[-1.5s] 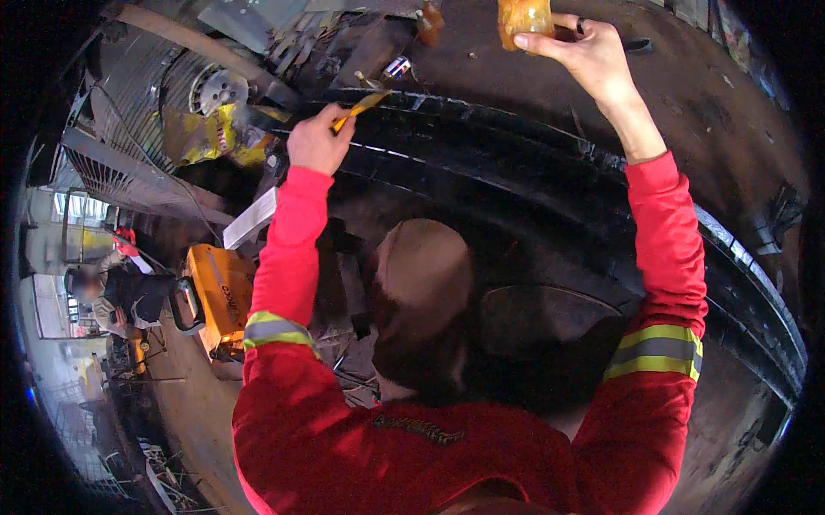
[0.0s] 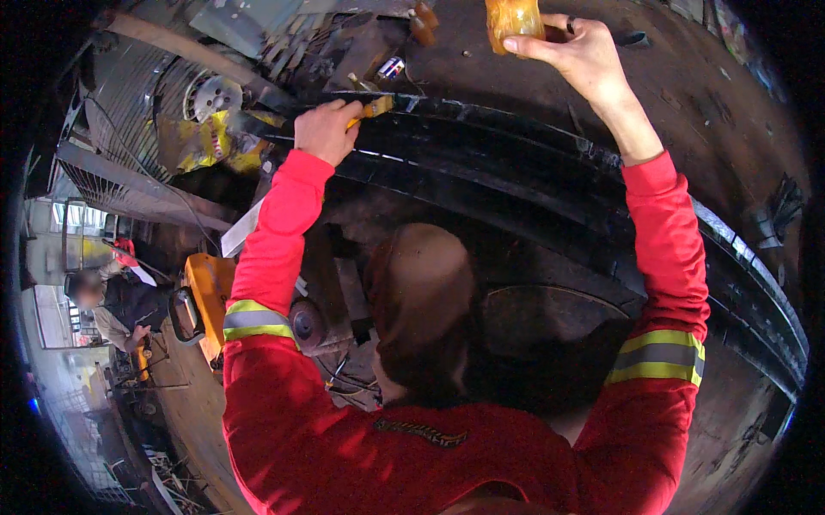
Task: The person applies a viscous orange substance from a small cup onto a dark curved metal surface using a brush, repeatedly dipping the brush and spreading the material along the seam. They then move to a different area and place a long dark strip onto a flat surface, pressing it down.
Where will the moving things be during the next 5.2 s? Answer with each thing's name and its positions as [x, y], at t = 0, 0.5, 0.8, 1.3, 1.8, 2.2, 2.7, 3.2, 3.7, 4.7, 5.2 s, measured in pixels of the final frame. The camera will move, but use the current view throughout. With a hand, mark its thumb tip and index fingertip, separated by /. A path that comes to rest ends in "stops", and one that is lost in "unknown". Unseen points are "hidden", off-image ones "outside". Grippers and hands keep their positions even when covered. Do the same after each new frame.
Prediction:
yellow paintbrush: [369, 112] [321, 82] [330, 135] [364, 97] [366, 105] [362, 98] [371, 82] [344, 78] [319, 140] [350, 122] [330, 95]
small orange cup: [513, 23] [511, 27] [514, 24] [592, 13] outside outside [550, 14] [536, 13] [494, 3] outside outside
left hand: [356, 122]/[355, 114] [311, 104]/[308, 97] [321, 143]/[313, 135] [343, 96]/[342, 93] [351, 104]/[355, 101] [349, 97]/[352, 96] [361, 77]/[362, 79] [326, 67]/[329, 71] [296, 145]/[297, 153] [353, 130]/[348, 142] [327, 106]/[322, 113]
right hand: [512, 46]/[528, 27] [512, 51]/[530, 32] [512, 47]/[531, 29] [581, 41]/[594, 24] [571, 3]/[599, 3] [506, 8]/[544, 9] [511, 20]/[549, 21] [500, 19]/[538, 18] [461, 13]/[495, 14] outside outside

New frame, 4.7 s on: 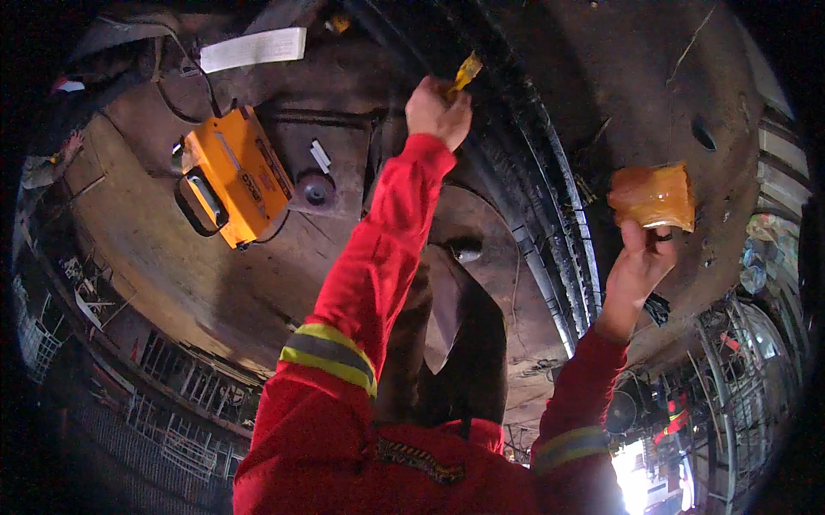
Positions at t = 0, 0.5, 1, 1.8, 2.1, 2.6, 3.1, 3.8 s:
yellow paintbrush: [464, 75] [473, 50] hidden [254, 422] [252, 424] [142, 437] [89, 386] hidden
small orange cup: [651, 197] [695, 181] [745, 356] outside [228, 450] [141, 427] [84, 380] hidden
left hand: [463, 94]/[447, 91] [464, 71]/[451, 64] unknown
right hand: [624, 219]/[645, 196] [664, 199]/[685, 182] [704, 373]/[733, 354] outside [257, 456]/[239, 454] [155, 436]/[142, 424] [92, 387]/[82, 378] unknown

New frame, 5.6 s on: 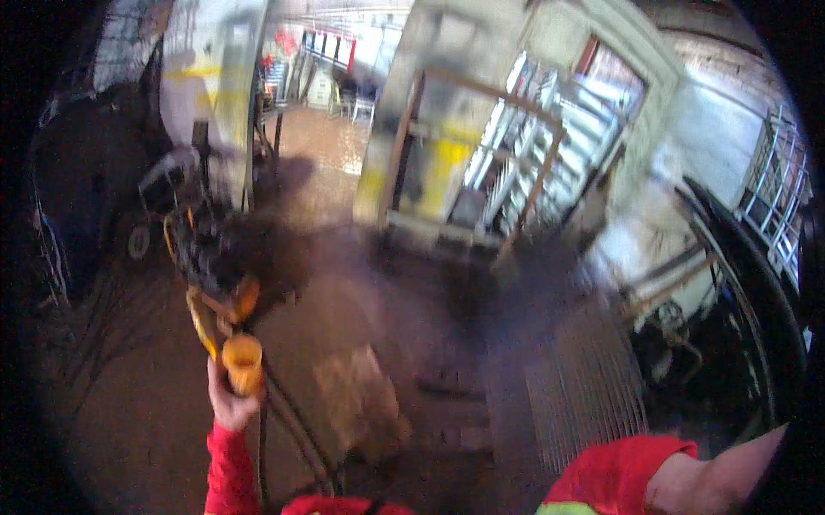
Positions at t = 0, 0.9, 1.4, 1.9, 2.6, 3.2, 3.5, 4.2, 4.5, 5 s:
yellow paintbrush: [202, 326] [249, 132] [289, 97] [303, 79] [358, 65] [377, 61] [390, 60] [421, 62] [434, 60] [449, 64]
small orange cup: [242, 363] [263, 146] [299, 105] [309, 86] [362, 70] [380, 65] [392, 65] [422, 65] [435, 64] [450, 67]
left hand: [262, 382]/[231, 349] [273, 152]/[259, 145] [306, 109]/[296, 105] [312, 90]/[306, 86] [364, 73]/[360, 70] [381, 67]/[378, 64] [393, 67]/[391, 63] [423, 67]/[421, 65] [435, 65]/[434, 63] [451, 68]/[449, 67]

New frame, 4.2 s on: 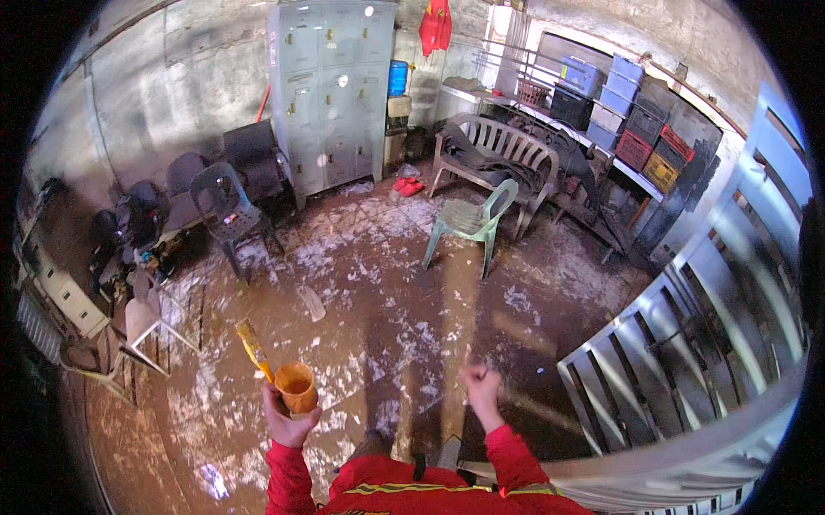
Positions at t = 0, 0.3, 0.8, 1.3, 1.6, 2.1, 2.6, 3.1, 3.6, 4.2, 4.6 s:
yellow paintbrush: [255, 351] [289, 195] [332, 124] [361, 90] [375, 96] [384, 86] [382, 87] [365, 92] [328, 121] [331, 138] [301, 152]
small orange cup: [297, 388] [312, 221] [344, 137] [368, 100] [382, 105] [389, 95] [388, 96] [374, 100] [342, 129] [341, 146] [313, 158]
long dark rubber strip: [487, 162] [487, 162] [487, 162] [487, 162] [487, 162] [487, 162] [464, 163] [456, 108] [415, 61] [356, 81] [302, 100]
left hand: [317, 406]/[282, 382] [323, 238]/[304, 222] [353, 145]/[340, 139] [374, 103]/[365, 100] [388, 108]/[377, 104] [396, 98]/[384, 96] [396, 98]/[383, 97] [383, 102]/[368, 101] [350, 130]/[336, 130] [346, 144]/[336, 150] [316, 158]/[311, 161]
right hand: [461, 370]/[465, 373] [464, 408]/[473, 414] [427, 214]/[435, 217] [441, 229]/[444, 235] [458, 193]/[463, 195] [441, 138]/[448, 132] [446, 137]/[448, 133] [453, 81]/[457, 82] [409, 37]/[410, 37] [333, 58]/[334, 56] [277, 86]/[278, 83]

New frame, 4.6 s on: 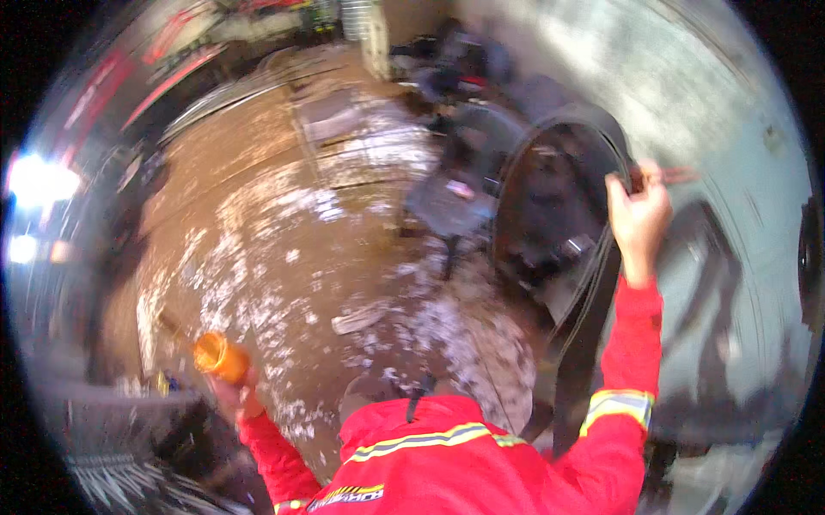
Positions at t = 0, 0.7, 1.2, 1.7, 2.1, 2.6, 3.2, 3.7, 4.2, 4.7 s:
yellow paintbrush: [181, 331] [100, 268] [90, 229] [92, 180] [105, 142] [129, 112] [139, 104] [142, 101] [155, 87] [177, 73]
small orange cup: [220, 357] [118, 272] [103, 230] [99, 187] [108, 153] [128, 123] [137, 116] [140, 113] [154, 98] [173, 83]
long dark rubber strip: [586, 296] [278, 177] [221, 158] [202, 188] [196, 201] [200, 195] [192, 195] [194, 188] [195, 157] [235, 121]
left hand: [245, 365]/[208, 351] [128, 271]/[114, 272] [110, 226]/[102, 233] [103, 188]/[97, 187] [112, 155]/[109, 152] [128, 128]/[130, 121] [134, 122]/[138, 113] [139, 119]/[143, 110] [152, 103]/[156, 94] [172, 88]/[175, 81]
right hand: [611, 171]/[628, 171] [257, 134]/[261, 132] [201, 142]/[201, 137] [174, 161]/[175, 148] [164, 164]/[170, 154] [157, 171]/[162, 169] [148, 174]/[154, 167] [148, 163]/[154, 161] [181, 111]/[186, 116] [221, 83]/[227, 83]

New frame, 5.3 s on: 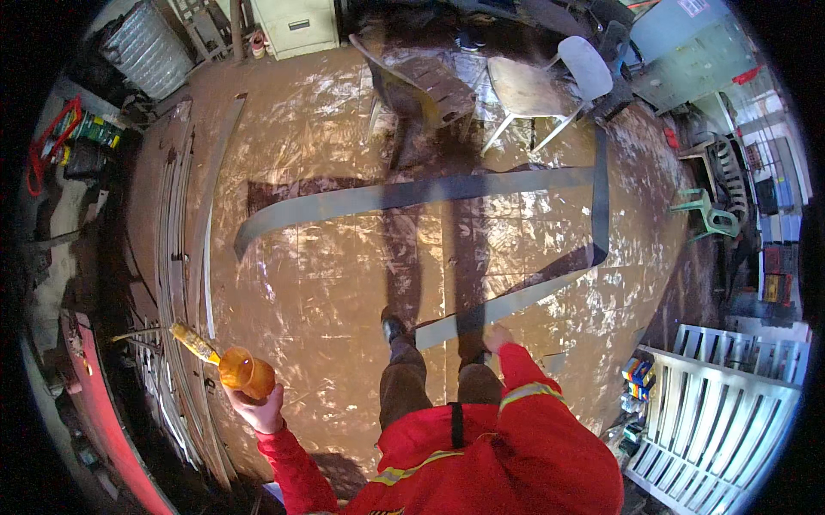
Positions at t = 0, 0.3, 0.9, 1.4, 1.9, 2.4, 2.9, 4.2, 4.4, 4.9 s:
yellow paintbrush: [197, 345] [238, 293] [621, 201] [594, 152] [603, 132] [646, 179] [620, 253] [537, 408] [528, 420] [521, 444]
small orange cup: [246, 373] [289, 330] [616, 243] [601, 183] [603, 156] [644, 207] [624, 271] [552, 394] [544, 403] [535, 423]
long dark rubber strip: [470, 187] [470, 187] [470, 187] [470, 187] [586, 173] [597, 176] [600, 194] [545, 271] [523, 286] [511, 298]
left hand: [271, 387]/[228, 365] [323, 351]/[267, 319] [621, 270]/[608, 233] [611, 198]/[594, 176] [607, 169]/[595, 150] [645, 217]/[638, 205] [629, 276]/[619, 274] [556, 382]/[548, 396] [549, 391]/[542, 407] [542, 411]/[532, 428]
right hand: [484, 338]/[494, 328] [530, 393]/[537, 394] [599, 364]/[597, 366] [622, 260]/[623, 262] [600, 235]/[601, 233] [609, 238]/[608, 238] [601, 239]/[600, 235] [512, 295]/[505, 278] [511, 296]/[505, 282] [501, 307]/[497, 302]

